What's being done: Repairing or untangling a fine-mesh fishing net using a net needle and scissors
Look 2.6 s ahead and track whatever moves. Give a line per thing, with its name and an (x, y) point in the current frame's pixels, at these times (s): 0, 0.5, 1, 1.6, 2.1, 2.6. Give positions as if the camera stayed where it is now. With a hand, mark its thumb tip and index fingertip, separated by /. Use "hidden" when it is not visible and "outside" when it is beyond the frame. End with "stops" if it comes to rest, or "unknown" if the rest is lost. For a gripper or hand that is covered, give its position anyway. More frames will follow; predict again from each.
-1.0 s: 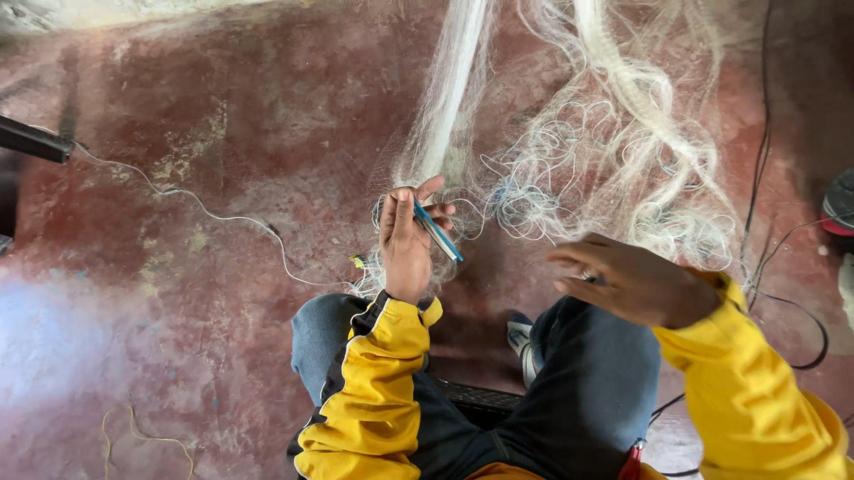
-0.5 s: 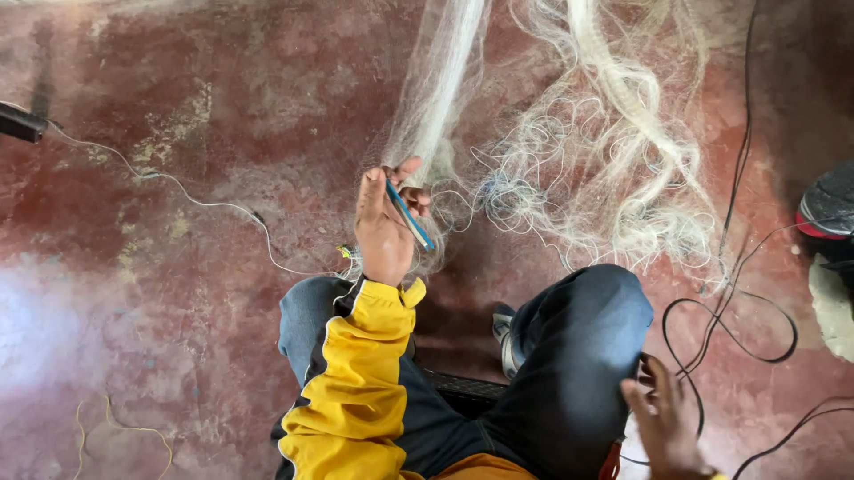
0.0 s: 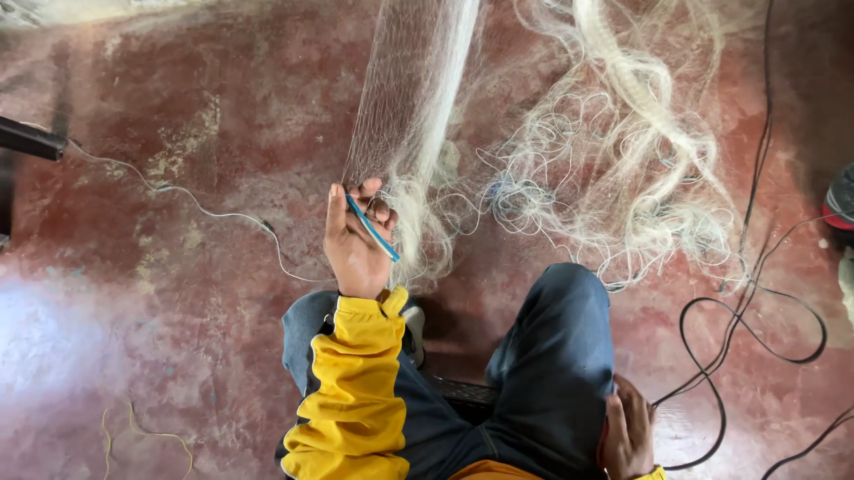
blue net needle: (372, 227) (392, 233) (390, 237) (392, 241) (410, 244) (407, 241)
red-handled scissors: (602, 444) (586, 425) (590, 415) (600, 451) (450, 223) (398, 195)
white fine-mesh fishing net: (420, 140) (406, 136) (383, 141) (361, 153) (366, 149) (345, 151)
left hand: (334, 195)/(352, 197) (361, 192)/(374, 200) (365, 196)/(377, 200) (378, 200)/(394, 208) (401, 199)/(411, 216) (404, 197)/(413, 213)
right hand: (610, 407)/(611, 385) (597, 442)/(604, 406) (594, 438)/(599, 431) outside/(608, 456) (496, 254)/(503, 222) (485, 225)/(482, 195)

